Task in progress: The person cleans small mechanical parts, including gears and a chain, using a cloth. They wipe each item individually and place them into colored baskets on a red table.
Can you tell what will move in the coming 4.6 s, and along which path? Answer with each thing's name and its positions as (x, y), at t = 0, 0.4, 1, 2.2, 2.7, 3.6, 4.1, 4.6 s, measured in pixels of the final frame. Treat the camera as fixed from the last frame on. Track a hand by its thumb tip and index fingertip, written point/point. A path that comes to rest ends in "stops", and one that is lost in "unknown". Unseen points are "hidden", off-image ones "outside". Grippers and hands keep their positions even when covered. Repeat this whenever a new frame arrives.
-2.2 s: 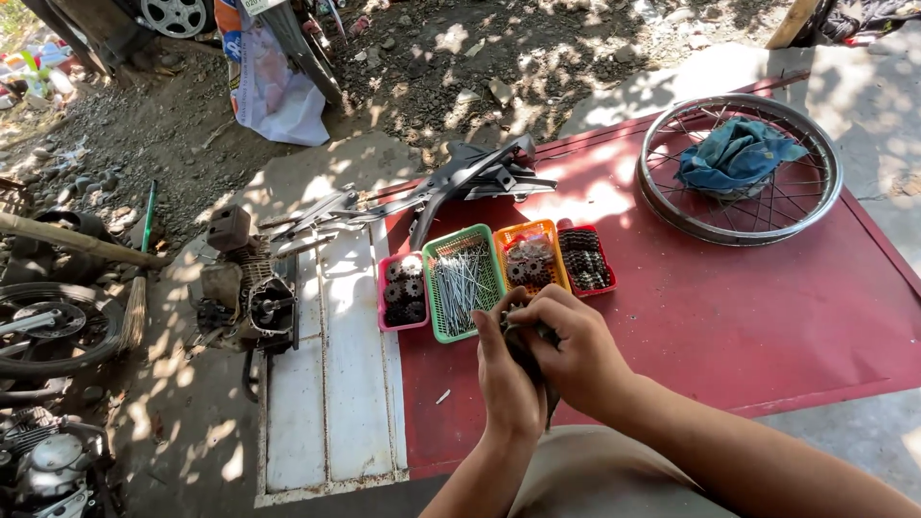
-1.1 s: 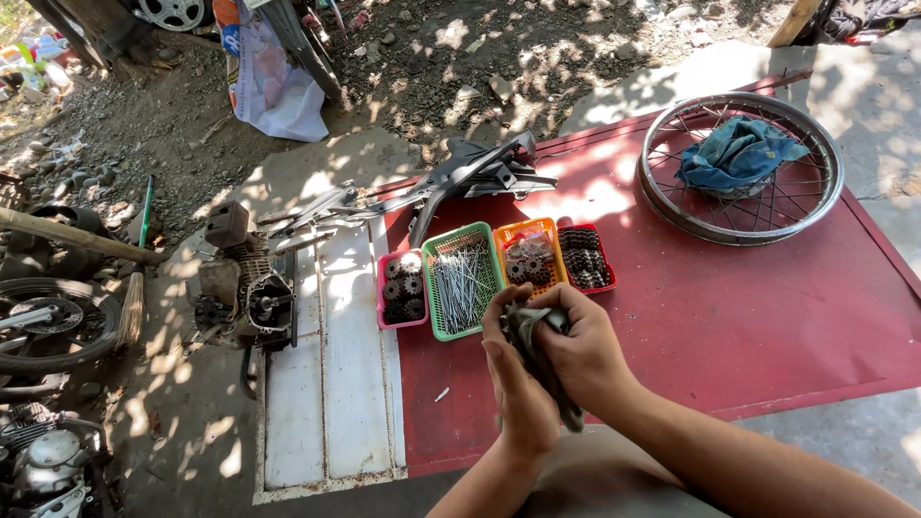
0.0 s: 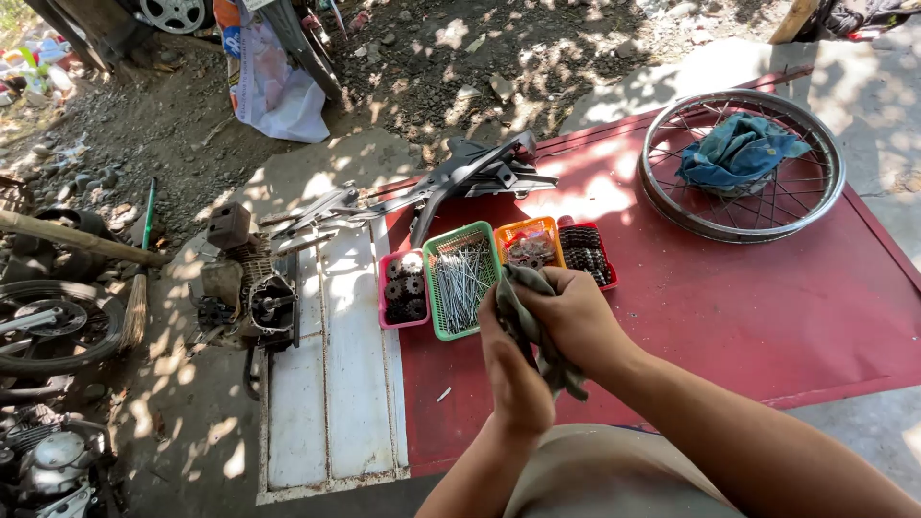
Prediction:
small metal sprocket: (497, 319) (495, 320) (485, 321) (510, 321) (522, 336) (501, 330) hidden hidden
grey-green cloth: (534, 325) (517, 301) (511, 346) (520, 351) (545, 348) (523, 363) (538, 363) (568, 386)
left hand: (496, 344)/(514, 278) (439, 320)/(495, 280) (467, 313)/(479, 297) (484, 309)/(516, 287) (485, 318)/(528, 292) (466, 312)/(504, 290) (506, 321)/(523, 292) (512, 337)/(520, 296)
right hand: (512, 288)/(517, 306) (531, 298)/(506, 271) (520, 366)/(493, 336) (539, 370)/(511, 331) (552, 329)/(528, 305) (533, 386)/(502, 360) (534, 366)/(504, 341) (567, 343)/(525, 334)

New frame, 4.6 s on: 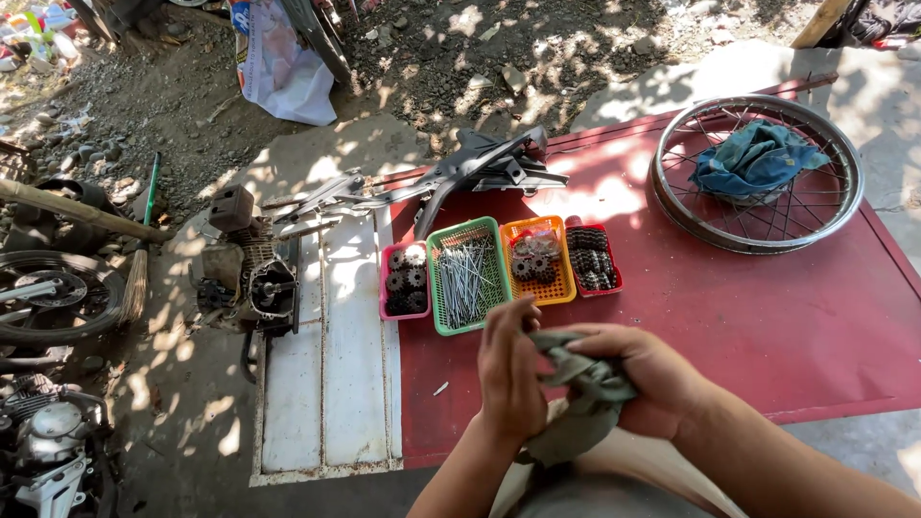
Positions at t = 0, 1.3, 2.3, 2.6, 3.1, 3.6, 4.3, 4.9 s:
small metal sprocket: hidden (522, 347) (527, 345) (511, 350) (533, 350) (524, 332) (549, 345) (547, 346)
grey-green cloth: (578, 393) (561, 376) (561, 371) (560, 366) (570, 365) (580, 352) (581, 362) (573, 360)
left hand: (525, 340)/(536, 299) (532, 349)/(539, 340) (538, 359)/(532, 332) (525, 360)/(501, 323) (557, 352)/(526, 315) (537, 346)/(525, 318) (546, 360)/(547, 333) (549, 362)/(550, 342)
right hand: (580, 348)/(536, 336) (549, 342)/(531, 343) (547, 324)/(530, 331) (559, 332)/(543, 328) (559, 313)/(541, 328) (591, 286)/(562, 286) (563, 311)/(557, 317) (558, 340)/(559, 349)

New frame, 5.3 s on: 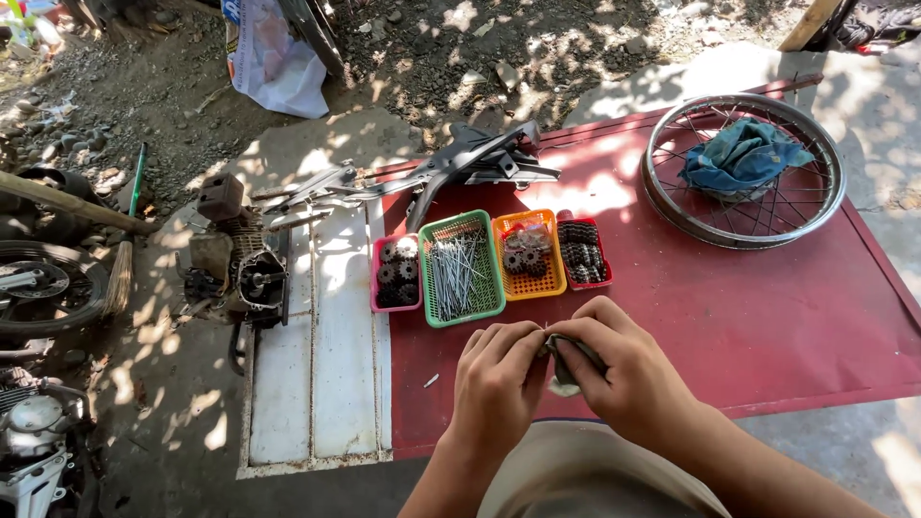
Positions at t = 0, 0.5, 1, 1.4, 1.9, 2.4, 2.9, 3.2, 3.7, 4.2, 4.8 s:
grey-green cloth: (570, 366) (572, 364) (577, 361) (567, 373) (577, 364) (564, 360) (568, 375) (576, 373) (581, 373) (595, 370) (585, 366)
left hand: (549, 355)/(546, 333) (536, 357)/(542, 333) (554, 366)/(555, 346) (545, 365)/(549, 341) (546, 375)/(548, 347) (535, 374)/(545, 355) (538, 370)/(541, 344) (547, 376)/(556, 340) (549, 366)/(557, 339) (553, 367)/(551, 341) (555, 364)/(558, 331)
right hand: (561, 352)/(549, 337) (567, 338)/(553, 327) (559, 325)/(552, 333) (561, 359)/(548, 339) (562, 322)/(553, 321) (547, 342)/(554, 351) (558, 362)/(546, 352) (565, 323)/(557, 333) (569, 356)/(557, 348) (582, 335)/(572, 332) (575, 319)/(561, 319)

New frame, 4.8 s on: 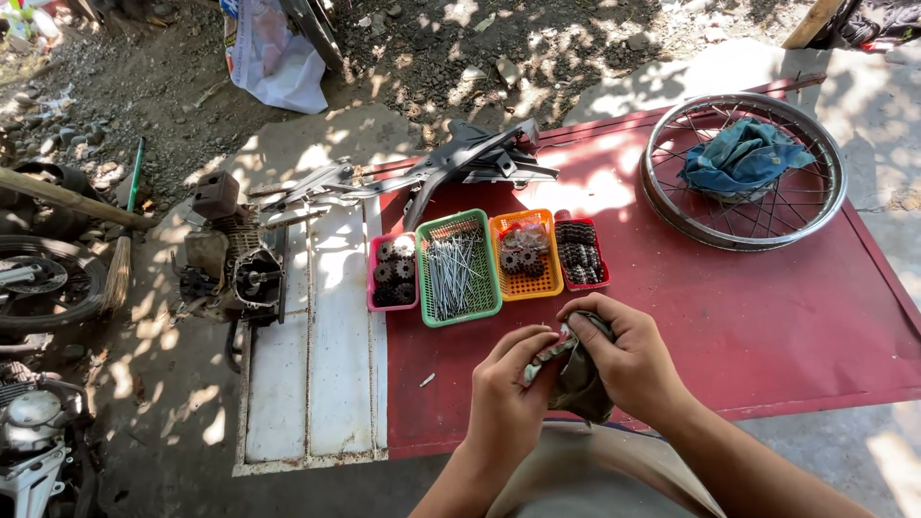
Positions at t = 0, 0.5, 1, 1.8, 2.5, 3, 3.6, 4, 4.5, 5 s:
grey-green cloth: (583, 371) (584, 380) (585, 382) (569, 387) (565, 379) (589, 378) (580, 377) (566, 371) (566, 383) (566, 389)
left hand: (552, 368)/(556, 335) (551, 370)/(554, 350) (544, 372)/(547, 353) (543, 375)/(549, 358) (544, 375)/(544, 360) (547, 378)/(552, 348) (546, 376)/(553, 347) (545, 373)/(549, 357) stops
right hand: (574, 324)/(560, 323) (566, 353)/(554, 352) (566, 356)/(552, 345) (558, 367)/(544, 360) (556, 357)/(550, 354) (587, 336)/(570, 333) (574, 346)/(566, 336) (555, 352)/(552, 352) (558, 365)/(550, 353) (557, 371)/(550, 352)

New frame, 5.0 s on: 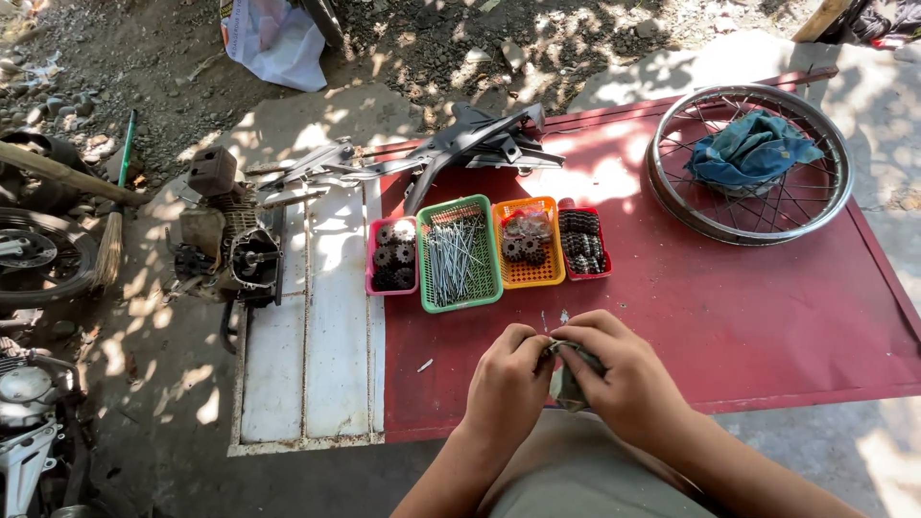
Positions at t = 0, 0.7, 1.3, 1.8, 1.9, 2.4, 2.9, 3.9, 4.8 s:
small metal sprocket: (550, 350) (545, 351) (552, 350) (547, 349) (546, 349) (540, 348) (546, 349) (557, 351) (579, 316)
grey-green cloth: (573, 376) (584, 362) (576, 369) (581, 375) (580, 373) (578, 362) (567, 366) (597, 357) (588, 360)
left hand: (548, 357)/(550, 343) (553, 359)/(552, 343) (546, 367)/(557, 336) (548, 364)/(560, 341) (548, 370)/(559, 347) (548, 361)/(558, 338) (543, 367)/(549, 350) (546, 367)/(556, 346) (558, 313)/(586, 308)
right hand: (563, 357)/(557, 338) (589, 308)/(575, 299) (578, 351)/(560, 339) (577, 355)/(559, 339) (578, 351)/(563, 341) (577, 329)/(561, 315) (561, 335)/(552, 336) (592, 309)/(582, 320) (591, 357)/(578, 324)

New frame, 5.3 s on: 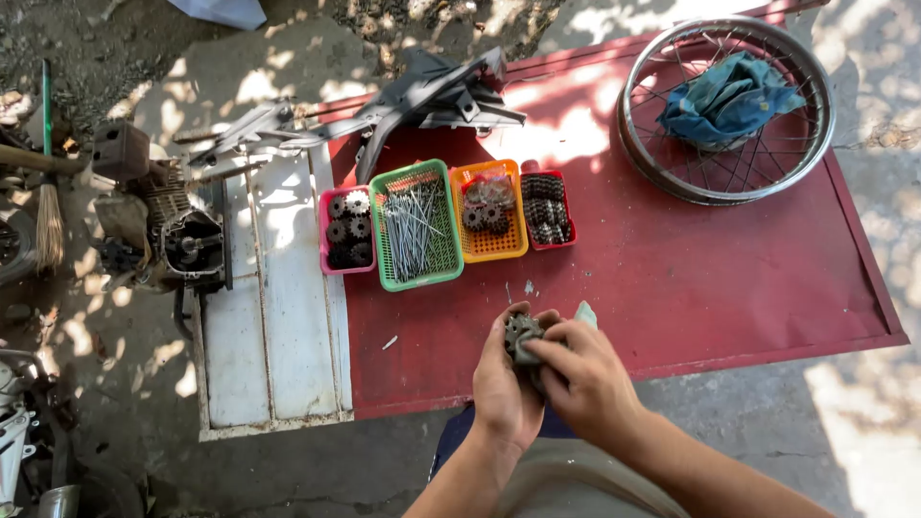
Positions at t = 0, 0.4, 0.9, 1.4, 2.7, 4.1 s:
small metal sprocket: (521, 337) (471, 344) (490, 366) (478, 391) (445, 404) (481, 380)
grey-green cloth: (543, 361) (484, 352) (510, 375) (500, 407) (495, 435) (527, 399)
left hand: (499, 324)/(525, 305) (441, 323)/(481, 316) (454, 342)/(509, 335) (445, 371)/(497, 343) (452, 461)/(454, 324) (491, 392)/(496, 374)
right hand: (543, 370)/(529, 345) (486, 380)/(471, 356) (519, 375)/(499, 349) (510, 394)/(486, 366) (494, 419)/(462, 382) (521, 368)/(525, 352)

